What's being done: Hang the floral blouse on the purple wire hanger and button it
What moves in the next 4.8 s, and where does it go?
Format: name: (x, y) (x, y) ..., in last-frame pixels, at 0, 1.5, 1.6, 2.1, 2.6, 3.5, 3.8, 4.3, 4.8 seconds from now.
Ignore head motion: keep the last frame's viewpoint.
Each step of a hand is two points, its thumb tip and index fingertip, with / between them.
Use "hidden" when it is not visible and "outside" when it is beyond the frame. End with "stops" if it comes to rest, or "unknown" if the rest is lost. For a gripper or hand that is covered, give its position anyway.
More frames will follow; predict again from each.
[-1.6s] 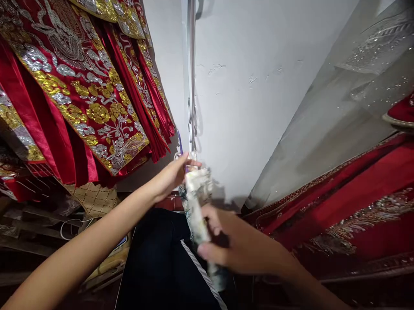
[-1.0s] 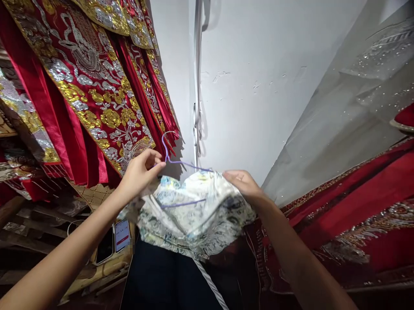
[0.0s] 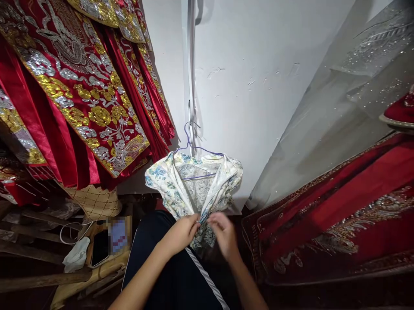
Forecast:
floral blouse: (195, 191) (199, 198) (200, 197) (215, 207) (192, 200) (202, 230) (207, 211) (184, 209) (196, 206)
left hand: (199, 224)/(197, 231) (192, 188)/(194, 171) (191, 195)/(194, 178) (179, 185)/(179, 178) (161, 189)/(160, 190) (190, 217)/(188, 185) (192, 232)/(187, 232) (159, 204)/(152, 211) (159, 184)/(160, 185)
right hand: (211, 221)/(211, 220) (207, 149)/(205, 153) (225, 147)/(223, 151) (279, 200)/(278, 200) (228, 206)/(233, 202) (193, 206)/(186, 208) (220, 193)/(221, 191) (208, 175)/(208, 178) (225, 176)/(230, 180)

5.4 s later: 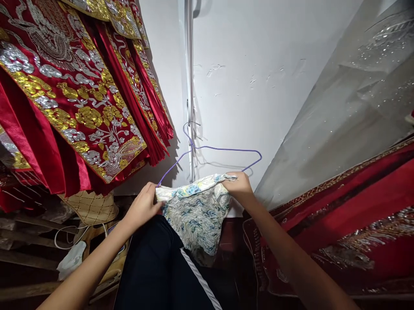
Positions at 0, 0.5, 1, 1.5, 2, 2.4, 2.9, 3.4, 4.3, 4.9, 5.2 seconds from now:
floral blouse: (196, 212) (193, 212) (202, 206) (201, 200) (202, 197) (166, 224) (183, 238) (201, 198) (185, 194) (190, 191) (191, 189)
purple wire hanger: (206, 160) (206, 160) (201, 158) (194, 154) (186, 148) (156, 173) (169, 206) (187, 156) stops
left hand: (163, 201)/(162, 192) (159, 169)/(165, 165) (166, 166)/(172, 164) (158, 170)/(160, 172) (150, 186)/(149, 185) (167, 182)/(175, 182) (147, 196)/(154, 190) (184, 191)/(178, 192) (183, 212)/(187, 223) (194, 228)/(190, 216) (194, 225)/(195, 223)
right hand: (224, 182)/(233, 185) (220, 185)/(227, 188) (247, 172)/(248, 157) unknown

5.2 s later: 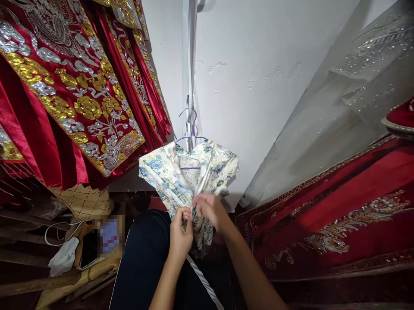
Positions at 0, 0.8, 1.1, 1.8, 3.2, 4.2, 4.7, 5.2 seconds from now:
floral blouse: (190, 183) (195, 194) (182, 190) (203, 231) (191, 199) (203, 197) (212, 185) (176, 266)
purple wire hanger: (193, 150) (193, 150) (193, 150) (193, 150) (193, 150) (208, 134) (214, 128) (174, 211)
left hand: (192, 218)/(192, 215) (186, 148)/(187, 151) (130, 172)/(130, 175) (196, 211)/(199, 216) (153, 168)/(157, 168) (154, 152)/(156, 152) (162, 142)/(163, 135) (189, 219)/(189, 222)
right hand: (194, 196)/(193, 206) (191, 166)/(190, 174) (191, 201)/(190, 211) (204, 205)/(193, 216) (226, 170)/(233, 177) unknown

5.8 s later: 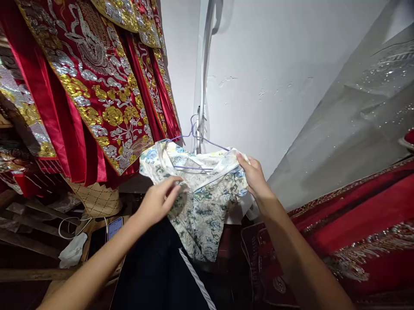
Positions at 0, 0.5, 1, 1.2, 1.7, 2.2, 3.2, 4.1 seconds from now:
floral blouse: (197, 196) (201, 195) (193, 193) (196, 193) (197, 191) (194, 196) (197, 201) (211, 196)
left hand: (179, 189)/(183, 182) (203, 218)/(199, 227) (200, 225)/(202, 230) (204, 226)/(208, 229) (200, 201)/(194, 191) (195, 158)/(182, 153) (197, 178)/(195, 168) (178, 166)/(175, 168)
right hand: (238, 156)/(232, 157) (238, 162)/(235, 154) (213, 218)/(208, 212) (203, 230)/(204, 224) (201, 229)/(203, 234) (195, 227)/(201, 232) (205, 154)/(206, 162) unknown

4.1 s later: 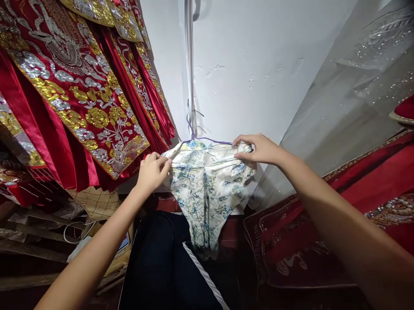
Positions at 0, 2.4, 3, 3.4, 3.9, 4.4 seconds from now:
floral blouse: (207, 189) (185, 211) (218, 255) (226, 258) (222, 242) (184, 208)
left hand: (172, 162)/(169, 165) (155, 193)/(155, 192) (202, 235)/(212, 224) (210, 262)/(219, 239) (206, 245)/(207, 227) (158, 204)/(162, 207)

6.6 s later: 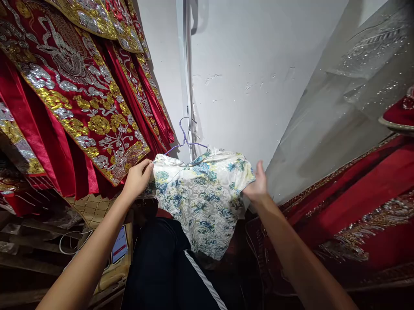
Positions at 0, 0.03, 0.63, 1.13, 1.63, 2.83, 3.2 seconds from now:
floral blouse: (202, 198) (202, 198) (180, 259) (197, 196) (185, 203) (181, 206) (188, 200)
purple wire hanger: (188, 151) (188, 151) (153, 189) (210, 153) (193, 160) stops
left hand: (153, 164)/(155, 168) (154, 163)/(155, 168) (166, 162)/(181, 183) (169, 196)/(178, 197) (176, 229)/(176, 221) (175, 236)/(175, 225) (183, 234)/(168, 223)
right hand: (259, 154)/(236, 154) (263, 152)/(237, 152) (198, 202)/(195, 169) (228, 178)/(233, 151) (206, 214)/(204, 217) (195, 208)/(200, 220) (205, 221)/(207, 234)

